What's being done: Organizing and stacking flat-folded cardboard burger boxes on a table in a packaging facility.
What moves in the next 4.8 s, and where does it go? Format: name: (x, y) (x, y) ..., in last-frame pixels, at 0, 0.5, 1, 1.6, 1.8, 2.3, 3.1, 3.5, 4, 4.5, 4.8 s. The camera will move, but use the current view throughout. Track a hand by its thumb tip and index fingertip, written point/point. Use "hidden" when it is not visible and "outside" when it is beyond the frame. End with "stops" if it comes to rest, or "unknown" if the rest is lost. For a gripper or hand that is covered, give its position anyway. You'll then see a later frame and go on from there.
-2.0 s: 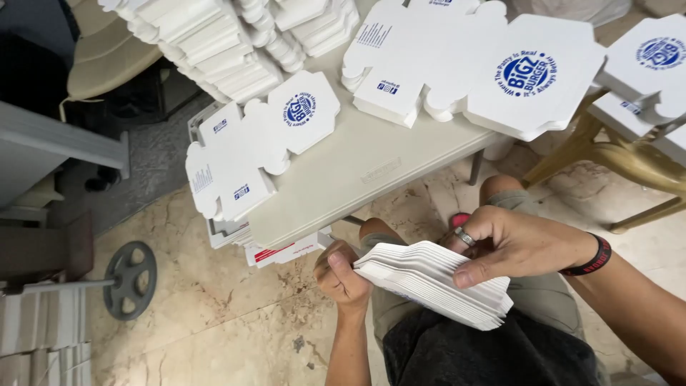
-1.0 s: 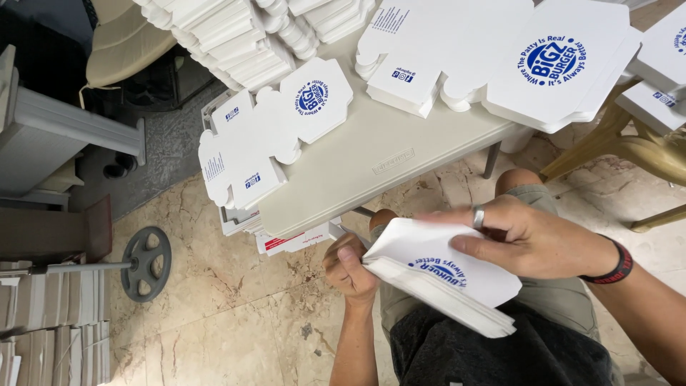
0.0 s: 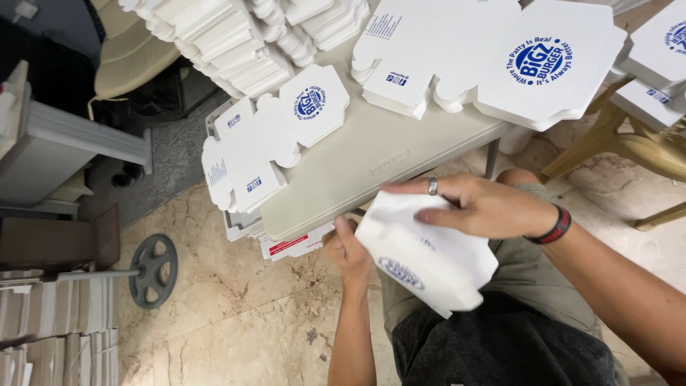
bundle of flat white burger boxes: (427, 252) (416, 259) (379, 268) (416, 278) (428, 273) (427, 255) (464, 14) (486, 50) (484, 64) (443, 30) (415, 52)
stack of flat white burger boxes: (482, 59) (482, 59) (482, 59) (482, 59) (482, 59) (482, 59) (482, 59) (482, 59) (491, 52) outside (416, 19)
left hand: (339, 223)/(362, 250) (324, 213)/(347, 250) (296, 225)/(313, 260) (342, 243)/(349, 272) (362, 253)/(380, 230) unknown
right hand: (425, 219)/(390, 198) (399, 248)/(389, 231) (362, 248)/(357, 239) (404, 244)/(395, 235) (431, 249)/(418, 250) (442, 246)/(447, 232) outside/(595, 7) (597, 31)/(606, 90) (604, 28)/(628, 54) outside (567, 20)/outside

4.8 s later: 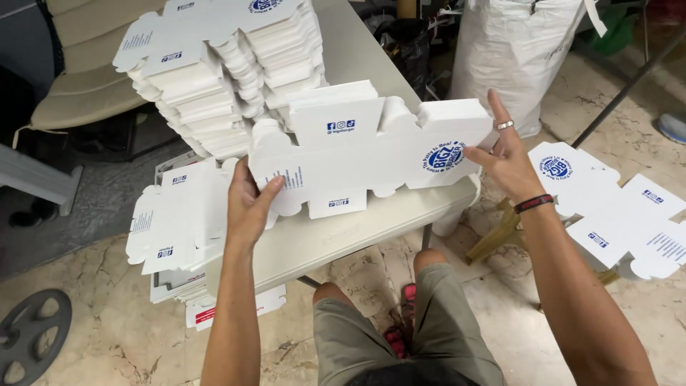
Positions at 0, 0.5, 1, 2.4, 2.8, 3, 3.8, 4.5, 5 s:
bundle of flat white burger boxes: (367, 150) (374, 156) (391, 157) (606, 201) (613, 203) (614, 200) (589, 214) stops
stack of flat white burger boxes: (367, 145) (368, 160) (427, 164) (629, 188) (635, 189) (636, 186) hidden hidden hidden
stack of flat white burger boxes: (193, 209) (193, 209) (193, 209) (193, 209) (193, 209) (193, 209) (193, 209) (221, 214) (215, 209)
left hand: (282, 179)/(260, 150) (285, 204)/(249, 169) (307, 184)/(297, 173) (555, 166)/(530, 158) (570, 156)/(535, 156) (570, 141)/(531, 151) (310, 288)/(314, 276) (153, 258)/(152, 254) unknown
right hand: (471, 151)/(497, 94) (486, 145)/(501, 111) (523, 151)/(532, 129) (675, 245)/(679, 279) (673, 242)/(670, 274) outside/(674, 274) (496, 247)/(498, 219) (280, 183)/(307, 159) (278, 161)/(293, 154)

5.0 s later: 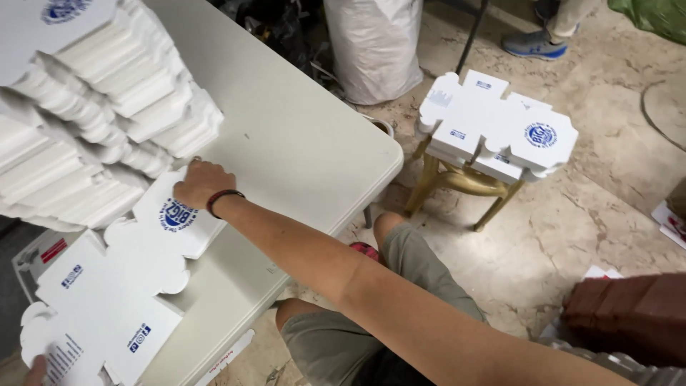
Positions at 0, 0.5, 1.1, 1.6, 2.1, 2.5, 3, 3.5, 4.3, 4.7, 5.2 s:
stack of flat white burger boxes: (120, 277) (127, 288) (140, 216) (226, 148) (278, 168) (244, 197) (249, 197) (251, 195) (351, 350) (357, 339) (350, 361)
right hand: (179, 188)/(194, 173) (229, 195)/(228, 146) (157, 165)/(183, 113) (265, 110)/(256, 73) (378, 143)/(369, 111) (338, 159)/(326, 90) (330, 144)/(335, 122) (305, 142)/(333, 114) (355, 297)/(359, 252) (311, 299)/(326, 273) (310, 358)/(330, 311)

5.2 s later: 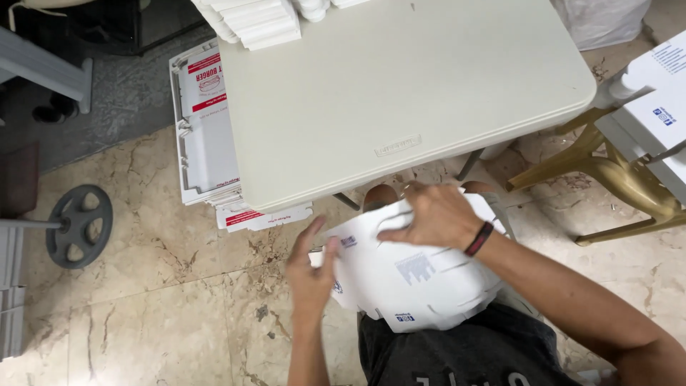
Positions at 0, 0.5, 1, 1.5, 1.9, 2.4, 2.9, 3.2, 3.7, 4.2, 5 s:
stack of flat white burger boxes: (413, 263) (438, 278) (438, 285) (444, 283) (432, 286) (429, 298) (432, 298) (428, 279) stops
left hand: (337, 239)/(324, 216) (344, 229)/(374, 237) (337, 233)/(369, 237) (329, 237)/(366, 260) (335, 235)/(365, 252) (313, 252)/(357, 270) (314, 250)/(356, 269) (307, 246)/(342, 265) (311, 232)/(343, 253) stops
right hand: (377, 241)/(411, 215) (382, 272)/(406, 239) (382, 282)/(399, 256) (450, 259)/(440, 221) (512, 322)/(474, 287) (499, 312)/(469, 296) (501, 313)/(470, 297) (485, 251)/(465, 240) (478, 290)/(455, 262) (476, 286)/(452, 262) (475, 284)/(453, 253)

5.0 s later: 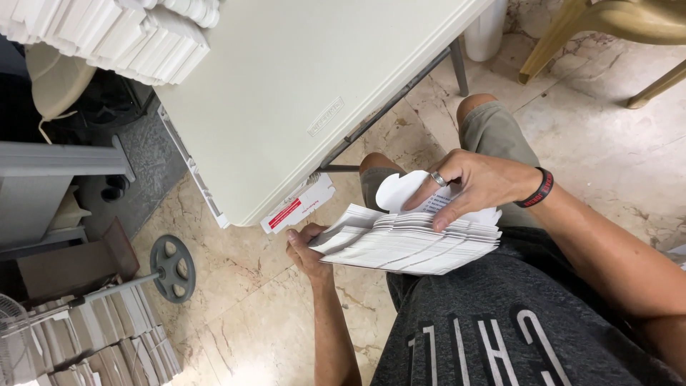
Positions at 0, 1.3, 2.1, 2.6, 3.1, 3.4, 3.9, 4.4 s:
right hand: (431, 235)/(405, 210) (432, 244)/(396, 207) (430, 243)/(399, 212) (429, 239)/(400, 208) (422, 235)/(395, 213) (424, 241)/(398, 209) (425, 239)/(397, 209) (418, 222)/(392, 207)

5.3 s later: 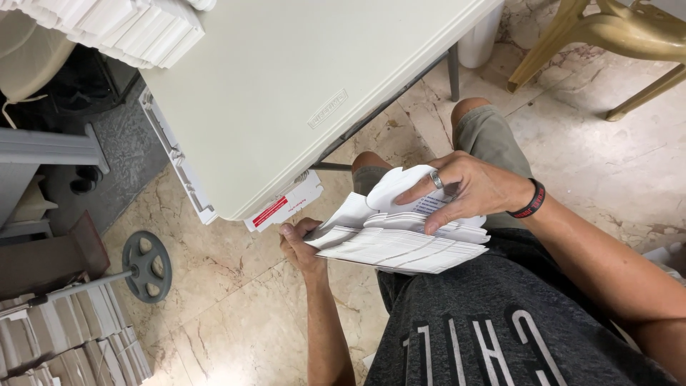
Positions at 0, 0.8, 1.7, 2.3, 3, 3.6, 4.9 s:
left hand: (280, 227)/(323, 232) (280, 229)/(324, 233) (292, 217)/(330, 222) (294, 219)/(332, 219) (295, 222)/(332, 220) stops
right hand: (420, 237)/(392, 201) (419, 244)/(392, 201) (425, 195)/(394, 193) (424, 231)/(397, 193) (412, 200)/(393, 187) (422, 240)/(392, 203) (410, 202)/(388, 195)

